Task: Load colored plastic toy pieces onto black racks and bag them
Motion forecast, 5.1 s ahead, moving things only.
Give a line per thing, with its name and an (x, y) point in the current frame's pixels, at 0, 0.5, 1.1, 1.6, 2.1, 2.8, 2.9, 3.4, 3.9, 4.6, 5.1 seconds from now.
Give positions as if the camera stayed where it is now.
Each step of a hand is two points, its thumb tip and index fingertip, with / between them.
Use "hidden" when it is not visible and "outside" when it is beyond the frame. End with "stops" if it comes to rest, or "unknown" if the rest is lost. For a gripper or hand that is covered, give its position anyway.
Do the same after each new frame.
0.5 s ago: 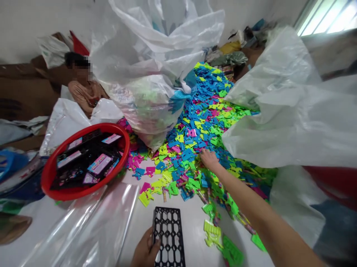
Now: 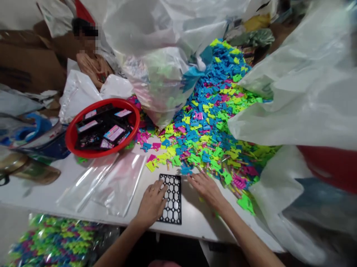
black plastic rack: (170, 199) (171, 206) (175, 211) (179, 208) (175, 203) (174, 203) (176, 202) (173, 206) (172, 204) (172, 203) (170, 202)
blue plastic toy piece: (186, 171) (186, 181) (177, 186) (164, 181) (158, 180) hidden hidden hidden hidden hidden hidden
green plastic toy piece: (176, 161) (176, 161) (176, 161) (176, 161) (177, 165) (165, 187) (164, 191) hidden hidden hidden hidden
left hand: (163, 198)/(166, 188) (165, 207)/(165, 194) (172, 216)/(168, 200) (171, 214)/(169, 199) (167, 210)/(164, 198) (161, 169)/(163, 173) (160, 167)/(163, 172) (162, 176)/(165, 167) (162, 174)/(166, 167) (162, 173)/(166, 166) (163, 167)/(163, 161)
right hand: (196, 179)/(187, 176) (193, 185)/(194, 188) (168, 187)/(171, 185) (163, 185)/(160, 184) (183, 160)/(182, 162) (159, 192)/(158, 191) (160, 192)/(158, 191) (170, 186)/(166, 180) (184, 154)/(187, 155) (174, 155)/(171, 154) (182, 175)/(183, 178)

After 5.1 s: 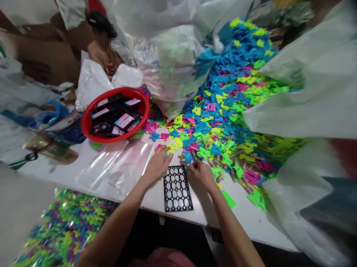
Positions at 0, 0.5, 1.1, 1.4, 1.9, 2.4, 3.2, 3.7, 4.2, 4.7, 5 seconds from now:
black plastic rack: (177, 188) (179, 189) (179, 184) (178, 183) (174, 184) (180, 185) (178, 183) stops
blue plastic toy piece: (189, 158) (173, 180) hidden hidden hidden hidden hidden hidden hidden hidden hidden
pink plastic toy piece: hidden hidden (188, 144) (192, 145) (182, 177) (168, 184) (167, 183) hidden hidden hidden hidden
green plastic toy piece: hidden hidden hidden hidden hidden hidden (194, 169) (175, 189) (168, 186) hidden hidden
green plastic toy piece: hidden hidden hidden hidden hidden hidden hidden hidden hidden (191, 189) (179, 203)
left hand: (171, 155)/(171, 150) (170, 157)/(171, 158) (169, 156)/(168, 151) (171, 155)/(171, 152) (170, 154)/(171, 152) (177, 162)/(171, 152) (174, 158)/(170, 151) (173, 160)/(170, 155) (175, 158)/(171, 152) (177, 167)/(174, 158) (175, 168)/(174, 164)
right hand: (190, 165)/(191, 168) (169, 184)/(167, 182) (199, 140)/(196, 141) (203, 145)/(203, 142) (169, 183)/(169, 181) (179, 168)/(177, 165) (197, 177)/(198, 179) (171, 194)/(170, 193) (189, 165)/(184, 161) (181, 189)/(181, 189) (171, 202)/(170, 200)

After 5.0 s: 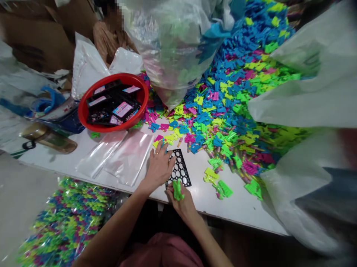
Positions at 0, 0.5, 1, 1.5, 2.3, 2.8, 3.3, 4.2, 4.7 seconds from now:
black plastic rack: (177, 169) (178, 168) (179, 168) (179, 171) (181, 184) (180, 178) (183, 181) (181, 177) (180, 178)
pink plastic toy piece: hidden hidden hidden (166, 165) (167, 177) stops
green plastic toy piece: hidden hidden hidden (167, 176) (168, 186) (167, 185) (171, 189) (170, 184) (170, 185)
green plastic toy piece: (178, 190) (171, 183) (169, 184) (167, 186) (166, 199) (167, 198) (172, 202) (173, 196) (173, 199)
pink plastic toy piece: (190, 139) (190, 139) (190, 139) (191, 139) (179, 155) hidden hidden hidden hidden
yellow plastic toy piece: hidden hidden hidden hidden hidden hidden (193, 156) (180, 163) (173, 167)
left hand: (175, 156)/(175, 152) (176, 160)/(176, 154) (177, 171)/(179, 163) (171, 137)/(168, 132) (176, 145)/(176, 143) (173, 145)/(175, 142) (174, 149)/(176, 146) (173, 148)/(174, 147) (177, 149)/(176, 147)
right hand: (170, 188)/(169, 187) (177, 185)/(174, 179) (168, 188)/(165, 183) (193, 143)/(195, 138) (172, 158)/(170, 157) (203, 150)/(200, 151) (196, 165)/(197, 167) (172, 163)/(169, 162) (176, 170)/(171, 164)

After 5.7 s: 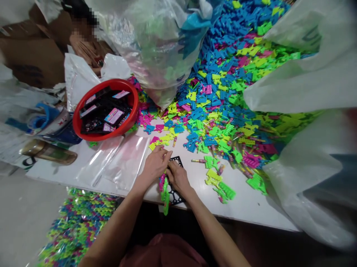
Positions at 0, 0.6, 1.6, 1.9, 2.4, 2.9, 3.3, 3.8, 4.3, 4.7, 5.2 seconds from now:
black plastic rack: (176, 182) (175, 185) (168, 196) (168, 196) (168, 196) (168, 196) (168, 196) (168, 196) (168, 196) (168, 196) (175, 189)
green plastic toy piece: (165, 191) (165, 192) (159, 200) (159, 200) (159, 200) (159, 200) (159, 200) (159, 200) (159, 200) (159, 200) (162, 197)
green plastic toy piece: (166, 205) (167, 203) (164, 209) (164, 209) (164, 209) (164, 209) (164, 209) (164, 209) (164, 209) (164, 209) (162, 211)
yellow plastic toy piece: hidden (167, 165) (177, 169) (177, 177) (179, 176) (176, 181) (179, 173) (179, 174) (176, 167) (194, 160) hidden
left hand: (168, 151)/(169, 156) (168, 153)/(167, 159) (181, 168)/(180, 162) (184, 168)/(181, 165) (182, 167)/(183, 162) (183, 168)/(180, 159) (181, 163)/(183, 153) (182, 163)/(181, 153) (175, 158)/(178, 149) (167, 142)/(164, 129) (170, 157)/(169, 151)
right hand: (166, 169)/(164, 168) (169, 167)/(167, 164) (191, 165)/(184, 157) (192, 169)/(183, 162) (193, 170)/(185, 162) (188, 180)/(180, 170) (177, 182)/(181, 164) (179, 180)/(183, 162) (180, 177)/(181, 159) (182, 166)/(181, 164) (168, 172)/(163, 165)

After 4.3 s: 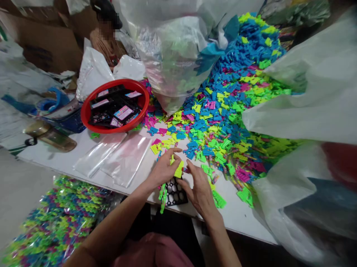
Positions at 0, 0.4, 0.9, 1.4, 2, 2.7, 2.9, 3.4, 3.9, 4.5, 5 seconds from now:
yellow plastic toy piece: (178, 168) (194, 165) hidden hidden hidden hidden hidden hidden hidden hidden hidden
blue plastic toy piece: hidden (190, 150) (190, 150) (190, 150) (190, 150) (191, 150) (190, 149) (190, 152) (205, 162) (199, 171) (192, 164)
small candy tube: hidden hidden hidden hidden (183, 170) (202, 167) (210, 169) (208, 170) (208, 165) (205, 175) (196, 171)
left hand: (179, 160)/(182, 152) (176, 144)/(174, 132) (173, 158)/(171, 153) (168, 157)/(171, 153) (167, 158)/(170, 154) (188, 152)/(186, 149) (187, 154)/(187, 151) (188, 157)/(189, 151) (205, 163)/(199, 156) (204, 174)/(199, 167) (192, 166)/(193, 163)
right hand: (181, 178)/(184, 161) (182, 168)/(181, 167) (166, 173)/(162, 166) (201, 146)/(199, 146) (188, 167)/(185, 168) (202, 166)/(200, 164) (205, 165)/(202, 167) (201, 165)/(200, 166) (207, 165)/(204, 162) (207, 174)/(201, 174) (195, 170)/(192, 168)

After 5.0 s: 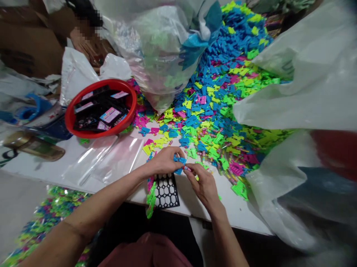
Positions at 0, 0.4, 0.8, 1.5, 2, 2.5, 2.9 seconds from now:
green plastic toy piece: (151, 197) (152, 195) (155, 198) (150, 189) stops
green plastic toy piece: (150, 210) (151, 207) (156, 211) (150, 202) stops
blue plastic toy piece: (180, 164) (171, 172) (166, 180) hidden hidden hidden hidden
blue plastic toy piece: hidden hidden hidden hidden (175, 130) (177, 143) (178, 152)
small candy tube: (167, 145) (167, 145) (167, 145) (169, 146) (174, 143) (180, 148) (187, 159)
left hand: (182, 164)/(184, 161) (160, 155)/(159, 146) (164, 162)/(162, 155) (162, 141)/(159, 132) (173, 134)/(174, 130) (179, 145)/(176, 141) (182, 154)/(178, 149)
right hand: (185, 169)/(183, 166) (163, 175)/(162, 174) (161, 183)/(156, 178) (171, 148)/(171, 148) (176, 147)/(176, 148) (182, 149)/(180, 149) (184, 158)/(183, 157)

